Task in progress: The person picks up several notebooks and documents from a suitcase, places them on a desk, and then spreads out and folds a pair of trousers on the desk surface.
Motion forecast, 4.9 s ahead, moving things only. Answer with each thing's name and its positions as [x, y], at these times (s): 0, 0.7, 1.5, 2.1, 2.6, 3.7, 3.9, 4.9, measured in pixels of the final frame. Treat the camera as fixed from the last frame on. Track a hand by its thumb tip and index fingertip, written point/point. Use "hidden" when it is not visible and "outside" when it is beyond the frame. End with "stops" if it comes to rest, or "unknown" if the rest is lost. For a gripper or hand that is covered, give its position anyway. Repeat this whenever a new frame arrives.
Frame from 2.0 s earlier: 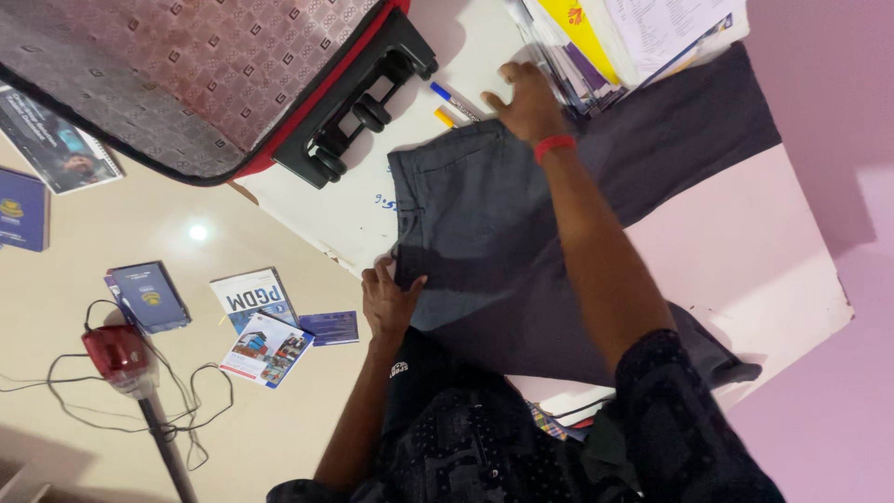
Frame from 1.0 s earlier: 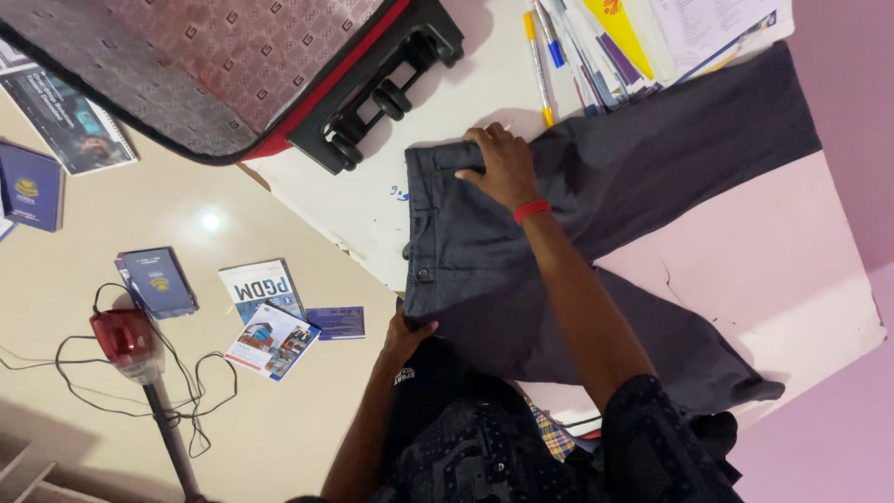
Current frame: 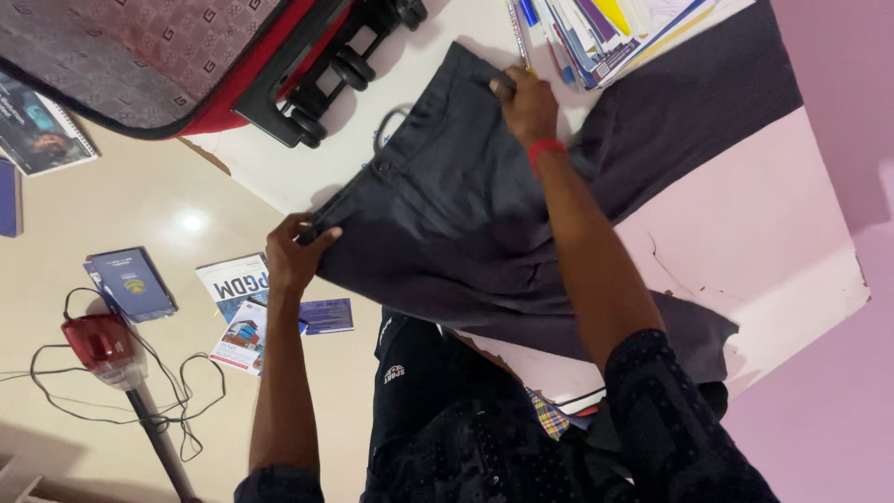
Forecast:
dark grey trousers: [524, 245] [523, 206] [536, 205] [536, 205] [536, 205] [536, 205] [535, 238] [546, 252]
bundle of black, navy and red clothes: [670, 419] [670, 419] [670, 419] [720, 463] [695, 436] [812, 342] stops
left hand: [340, 235]/[314, 219] [337, 193]/[326, 207] [409, 278]/[404, 270] [574, 389]/[558, 371] [655, 439]/[644, 400] [635, 402]/[647, 375] [533, 327]/[530, 328] [501, 347]/[479, 355]
right hand: [496, 82]/[510, 81] [435, 258]/[448, 230] [586, 355]/[582, 350] [686, 467]/[704, 473] [630, 435]/[671, 457] [661, 409]/[650, 406] [634, 388]/[622, 387] [628, 437]/[631, 432]

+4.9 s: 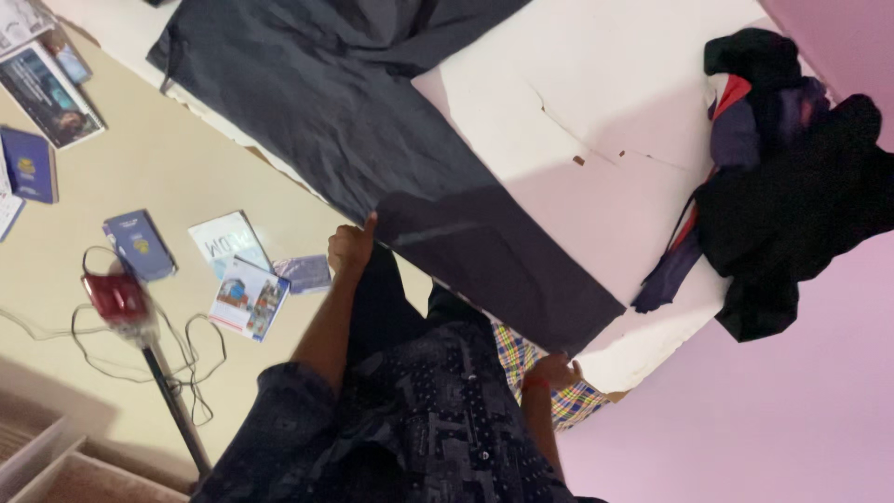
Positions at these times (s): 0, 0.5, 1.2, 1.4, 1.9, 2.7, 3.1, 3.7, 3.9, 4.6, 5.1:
dark grey trousers: [391, 98] [391, 59] [419, 77] [397, 84] [424, 103] [413, 107] stops
left hand: [376, 218]/[362, 234] [429, 93]/[427, 62] [489, 80]/[486, 62] [508, 138]/[514, 84] [548, 169]/[575, 131] [505, 105]/[512, 35] [481, 86]/[471, 15] [435, 30]/outside [355, 44]/outside [284, 81]/[220, 54] [267, 88]/[206, 71]
right hand: [559, 340]/[566, 338] [498, 61]/[500, 66] [444, 150]/[446, 151] [460, 171]/[470, 165] [587, 182]/[634, 188] [640, 197]/[686, 207] [645, 204]/[684, 205] [582, 199]/[618, 190] [547, 190]/[593, 183] outside outside

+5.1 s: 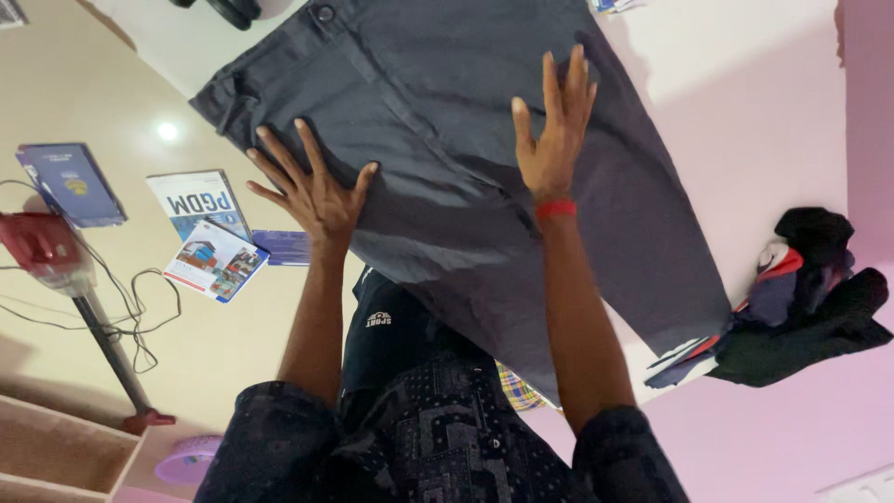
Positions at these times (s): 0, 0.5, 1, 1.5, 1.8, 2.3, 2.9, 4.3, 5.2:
dark grey trousers: [517, 210] [517, 210] [517, 210] [517, 210] [517, 210] [517, 210] [517, 210] [543, 252] [457, 182]
left hand: [379, 166]/[302, 125] [456, 284]/[449, 216] [446, 305]/[445, 256] [352, 385]/[329, 394] [398, 356]/[386, 345] [415, 367]/[403, 358] [530, 392]/[525, 388] [544, 410]/[541, 398] [479, 319]/[467, 312]
right hand: [511, 109]/[544, 66] [478, 298]/[521, 280] [512, 339]/[539, 317] [526, 392]/[556, 373] [535, 410]/[542, 398] [547, 444]/[544, 436] [606, 391]/[614, 387] [629, 438]/[626, 432] [519, 379]/[518, 374]

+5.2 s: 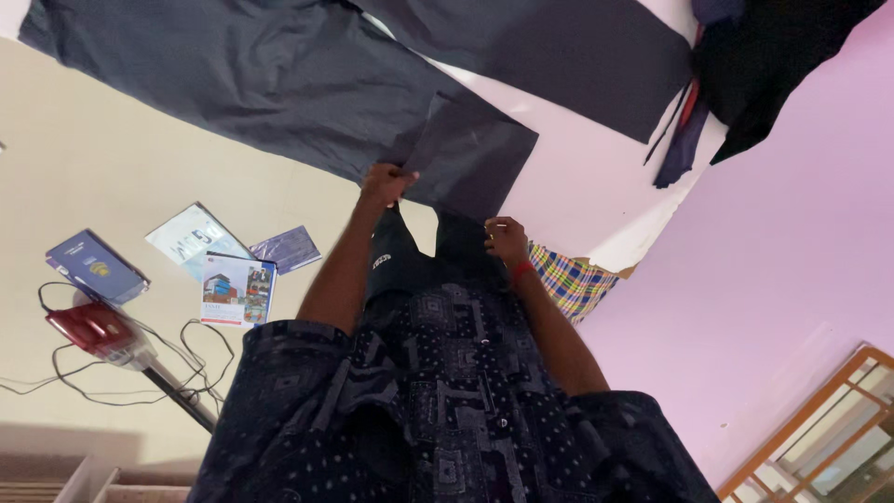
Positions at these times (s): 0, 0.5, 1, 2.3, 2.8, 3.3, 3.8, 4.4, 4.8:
dark grey trousers: [335, 63] [367, 72] [391, 73] outside outside [367, 8] outside outside [334, 1]
left hand: [415, 177]/[405, 181] [419, 180]/[409, 176] [393, 172]/[385, 169] [418, 126]/[400, 111] [650, 69]/[639, 74] [662, 60]/[670, 46] [670, 2]/outside outside outside
right hand: [489, 224]/[489, 221] [440, 115]/[443, 94] [421, 83]/[427, 74] [553, 175]/[550, 172] [645, 136]/[646, 140] [627, 129]/[642, 133] [664, 94]/[695, 86] outside outside

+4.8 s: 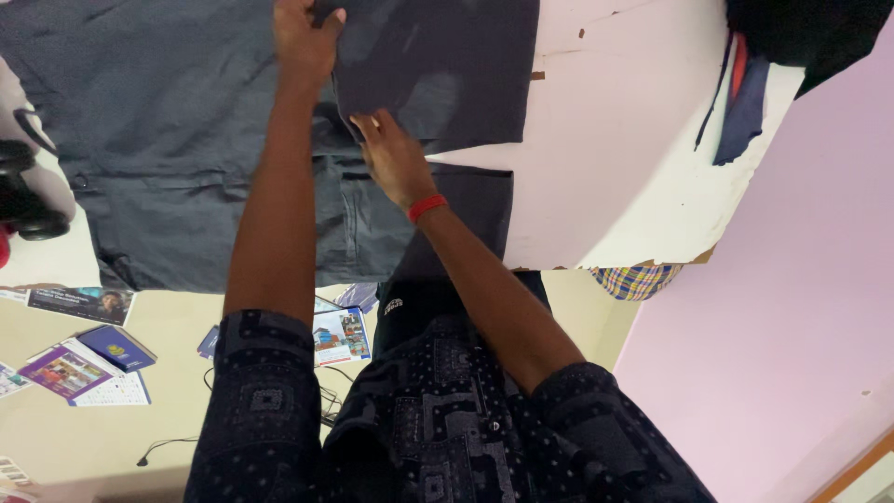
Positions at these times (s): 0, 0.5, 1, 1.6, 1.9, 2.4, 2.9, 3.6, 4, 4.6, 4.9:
dark grey trousers: [307, 140] [308, 149] [308, 149] [308, 149] [308, 149] [308, 149] [375, 178] [371, 160] [326, 187] [299, 234] [282, 236]
left hand: [340, 17]/outside [360, 84]/[325, 43] [399, 185]/[372, 121] [403, 377]/[406, 387] [406, 389]/[407, 393] [401, 285]/[400, 279] [498, 280]/[482, 278] [489, 274]/[492, 275] [445, 303]/[434, 290] [383, 368]/[379, 339] [375, 367]/[367, 353]
right hand: [367, 143]/[357, 115] [439, 188]/[441, 172] [521, 268]/[524, 259] [532, 269]/[531, 263] [527, 284]/[526, 277] [514, 286]/[513, 281] [521, 206]/[521, 200] [504, 218]/[506, 207] [466, 251]/[463, 234] [403, 269]/[404, 240] [399, 271]/[395, 234]

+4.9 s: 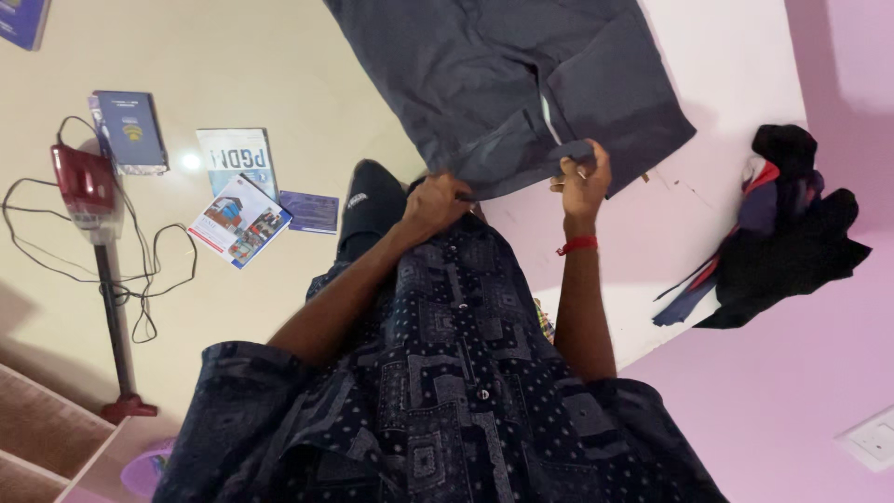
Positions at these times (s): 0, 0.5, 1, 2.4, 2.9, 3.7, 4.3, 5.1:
dark grey trousers: [510, 70] [498, 27] [492, 15] [527, 1] [557, 16] outside outside outside
left hand: [470, 203]/[470, 191] [449, 150]/[446, 137] [367, 40]/[361, 35] [542, 125]/[536, 120] [662, 145]/[697, 116] [712, 63]/[717, 49] outside outside
right hand: [566, 159]/[585, 139] [555, 95]/[570, 80] outside [580, 183]/[572, 181] [598, 174]/[599, 185] [646, 114]/[656, 121] outside outside

